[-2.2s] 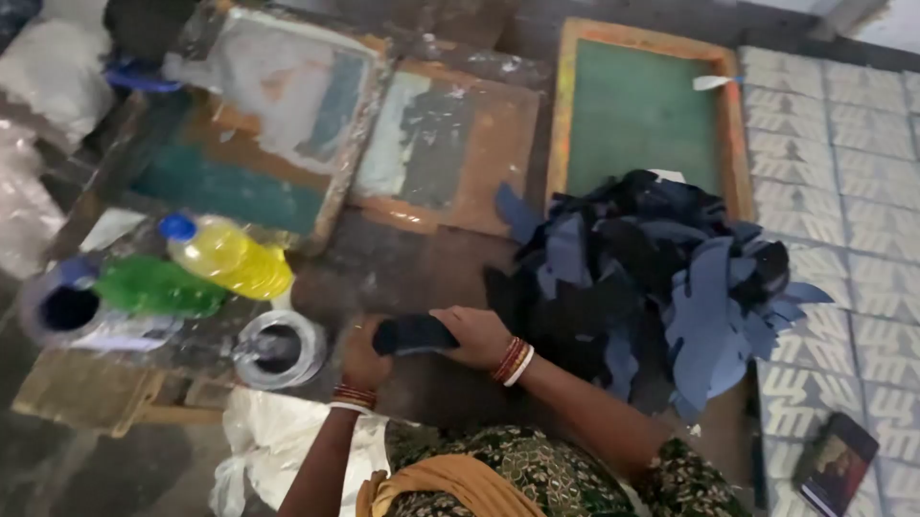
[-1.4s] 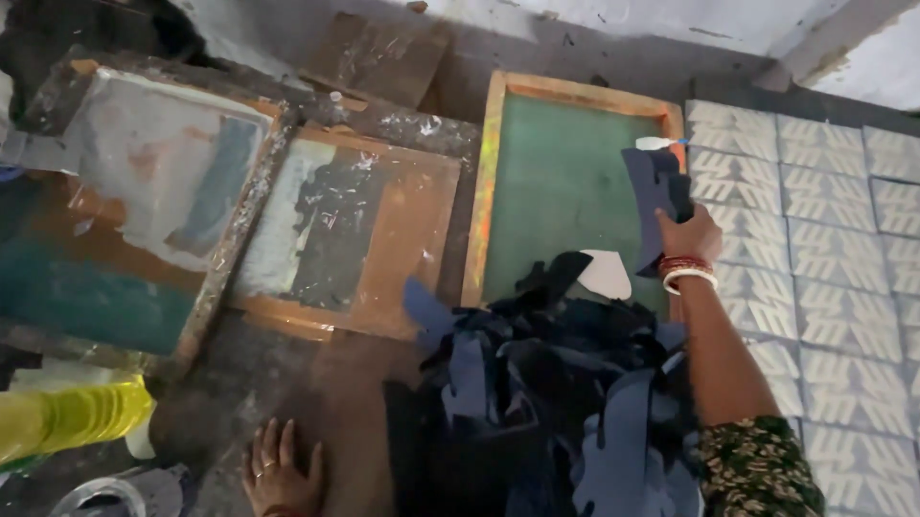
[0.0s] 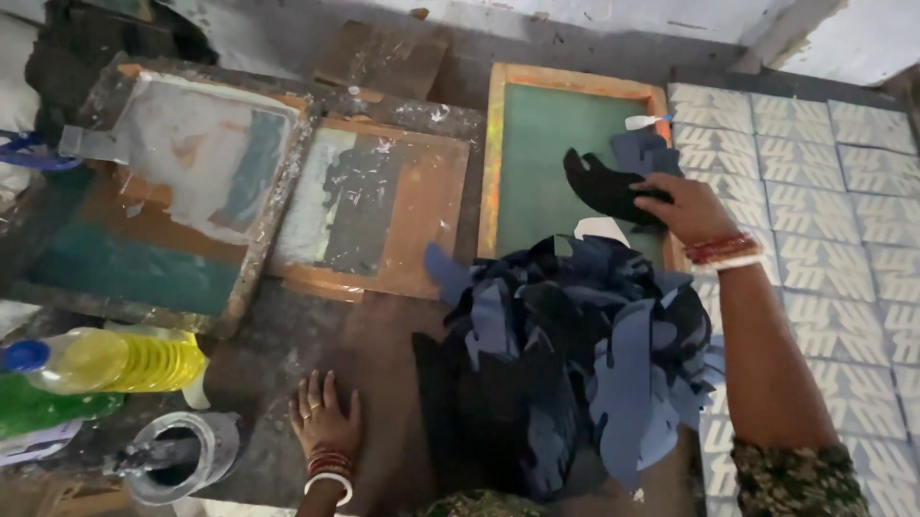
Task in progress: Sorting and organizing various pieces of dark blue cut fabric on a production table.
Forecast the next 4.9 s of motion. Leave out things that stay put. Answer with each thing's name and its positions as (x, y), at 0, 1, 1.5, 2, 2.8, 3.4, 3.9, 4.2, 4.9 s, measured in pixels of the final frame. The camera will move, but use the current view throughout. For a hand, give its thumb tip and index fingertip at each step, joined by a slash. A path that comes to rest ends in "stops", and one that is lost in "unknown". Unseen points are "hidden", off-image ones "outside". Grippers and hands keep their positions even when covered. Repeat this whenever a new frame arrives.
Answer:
stack of long curved blue fabric pieces: hidden (474, 397) (512, 406) (516, 386) (509, 418) (515, 405) (493, 390) (501, 389) (473, 397)
curved blue fabric piece: (627, 388) (641, 340) (644, 346) hidden hidden hidden hidden hidden hidden
left hand: (353, 393)/(326, 372) (482, 391)/(499, 370) (524, 400)/(538, 380) (536, 411)/(546, 380) (492, 390)/(550, 389) (534, 416)/(531, 370) (499, 395)/(505, 360) (519, 403)/(523, 369) (449, 383)/(511, 384)
right hand: (638, 204)/(638, 189) (616, 395)/(637, 384) (633, 398)/(633, 390) (532, 458)/(541, 453) (588, 458)/(565, 453) (573, 434)/(579, 420) (592, 349)/(611, 331) (568, 415)/(573, 407) (527, 451)/(506, 439)

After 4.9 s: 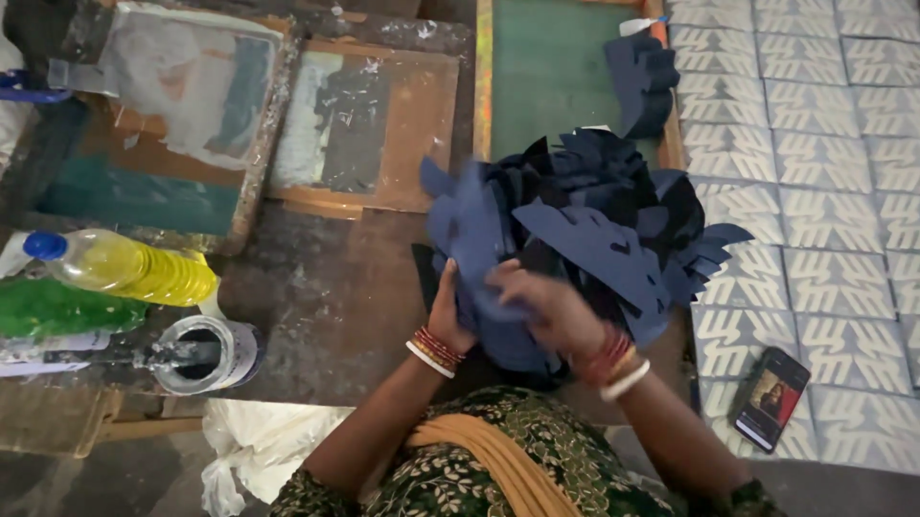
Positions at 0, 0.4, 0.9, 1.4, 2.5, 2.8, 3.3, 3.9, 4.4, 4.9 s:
stack of long curved blue fabric pieces: (474, 273) (488, 279) (479, 283) (495, 275) (412, 286) (406, 290) (382, 282) (444, 282) (495, 287) (495, 307)
notched blue fabric piece: (597, 256) (597, 256) (571, 236) hidden hidden hidden hidden hidden hidden hidden
left hand: (451, 258)/(509, 261) (474, 284)/(498, 250) (460, 273)/(491, 248) (508, 289)/(521, 273) (415, 273)/(415, 257) (405, 270)/(407, 261) (379, 264)/(385, 258) (449, 275)/(455, 258) (485, 277)/(520, 267) (488, 289)/(517, 278)
right hand: (526, 315)/(506, 298) (571, 332)/(531, 320) (590, 255)/(604, 227) (556, 308)/(539, 290) (484, 278)/(504, 246) (492, 292)/(511, 269) (582, 245)/(604, 173) (637, 218)/(649, 199) (583, 235)/(600, 215) (533, 330)/(508, 304)

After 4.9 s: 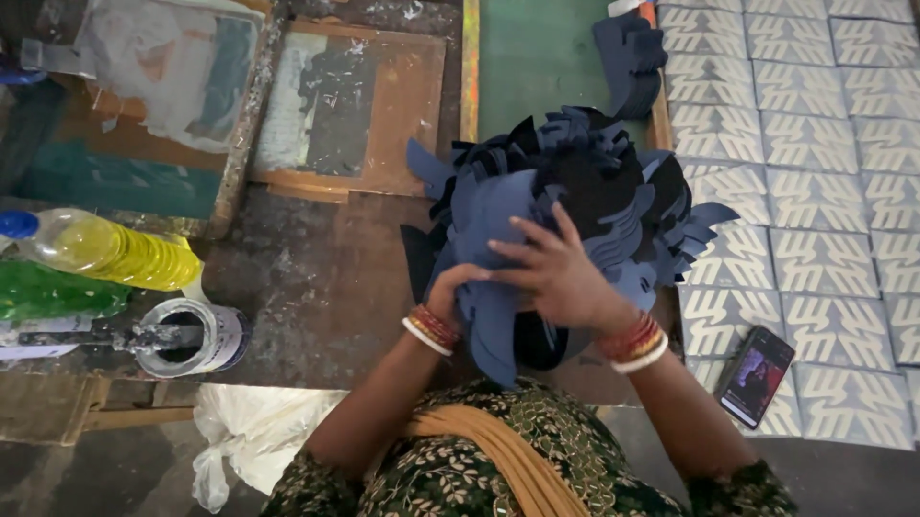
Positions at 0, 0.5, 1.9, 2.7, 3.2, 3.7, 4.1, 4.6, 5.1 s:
stack of long curved blue fabric pieces: (486, 287) (449, 270) (306, 306) (344, 299) (357, 302) (367, 306) (369, 306) (362, 300) (356, 299)
left hand: (479, 270)/(508, 260) (435, 273)/(456, 242) (314, 310)/(317, 277) (331, 299)/(349, 278) (351, 292)/(368, 278) (367, 299)/(378, 285) (367, 296)/(379, 283) (359, 291)/(373, 278) (353, 292)/(366, 278)
right hand: (524, 309)/(499, 284) (572, 221)/(561, 197) (430, 270)/(426, 265) (443, 284)/(459, 243) (422, 291)/(438, 271) (430, 285)/(443, 273) (453, 269)/(459, 267) (452, 265)/(458, 261) (462, 251)/(472, 248)

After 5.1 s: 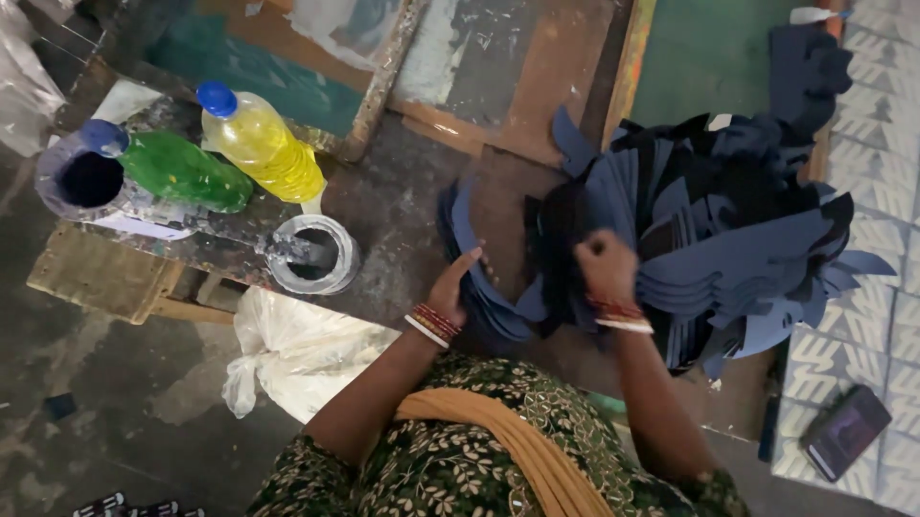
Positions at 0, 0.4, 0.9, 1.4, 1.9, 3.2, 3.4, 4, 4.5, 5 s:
stack of long curved blue fabric pieces: (471, 261) (486, 269) (471, 258) (479, 258) (510, 252) (465, 255) (478, 250) (480, 248) (461, 247) (458, 249)
thick bundle of blue fabric cutouts: (726, 267) (726, 267) (726, 267) (726, 267) (726, 267) (726, 267) (726, 267) (726, 267) (820, 209) (756, 250)
left hand: (473, 253)/(484, 243) (489, 255)/(504, 253) (468, 239)/(485, 237) (479, 245)/(487, 247) (521, 257)/(525, 240) (450, 235)/(474, 234) (462, 233)/(489, 234) (477, 241)/(491, 231) (456, 233)/(470, 224) (458, 235)/(466, 228)
right hand: (581, 244)/(591, 244) (507, 262)/(509, 254) (569, 229)/(582, 225) (537, 268)/(553, 257) (545, 256)/(555, 255) (546, 225)/(558, 216) (522, 256)/(509, 247) (587, 243)/(631, 184) (787, 212)/(892, 186) (578, 292)/(577, 237)

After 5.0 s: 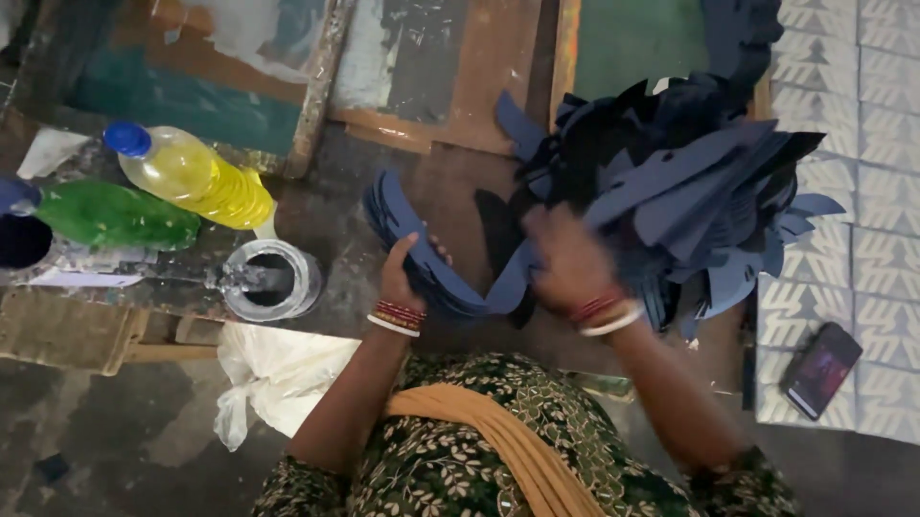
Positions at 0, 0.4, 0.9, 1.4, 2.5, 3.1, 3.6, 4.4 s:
stack of long curved blue fabric pieces: (417, 250) (391, 272) (400, 270) (448, 259) (582, 249) (551, 237) (562, 234) (536, 243)
wavy blue fabric piece: (512, 280) (505, 288) (549, 233) (761, 211) (761, 211) (735, 180) hidden hidden
left hand: (414, 236)/(422, 227) (382, 263)/(392, 251) (392, 256)/(402, 244) (440, 251)/(454, 234) (584, 274)/(604, 231) (548, 247)/(566, 246) (572, 251)/(585, 248) (520, 239)/(553, 239)
right hand: (545, 271)/(533, 217) (516, 304)/(492, 252) (564, 226)/(562, 186) (801, 222)/(885, 195) (606, 286)/(598, 252) (735, 191)/(745, 173) (591, 278)/(584, 275) (609, 226)/(591, 210)

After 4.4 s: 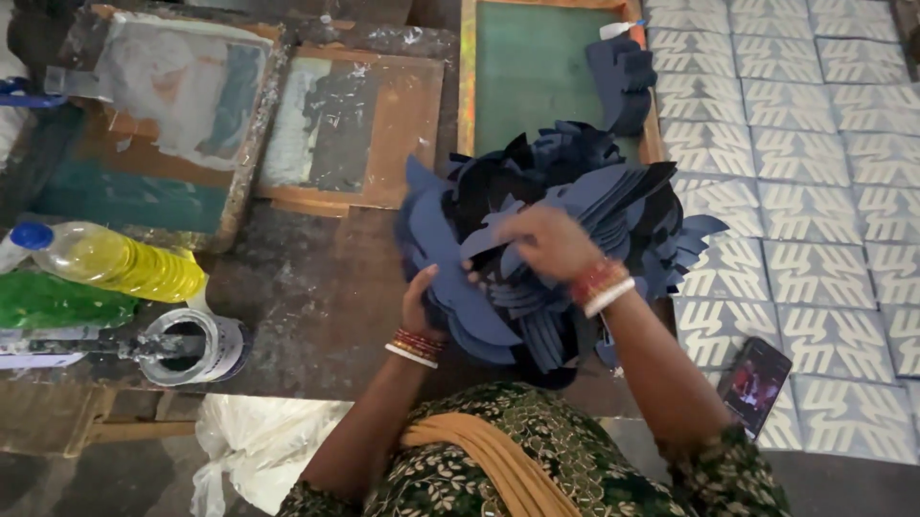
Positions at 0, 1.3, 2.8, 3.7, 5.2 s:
stack of long curved blue fabric pieces: (448, 270) (478, 259) (508, 272) (538, 267) (524, 272)
left hand: (432, 267)/(465, 265) (477, 267)/(487, 259) (494, 267)/(516, 265) (527, 271)/(541, 260) (512, 269)/(529, 266)
right hand: (518, 247)/(501, 235) (605, 290)/(584, 277) (584, 265)/(604, 237) (661, 251)/(664, 246) (552, 265)/(559, 253)

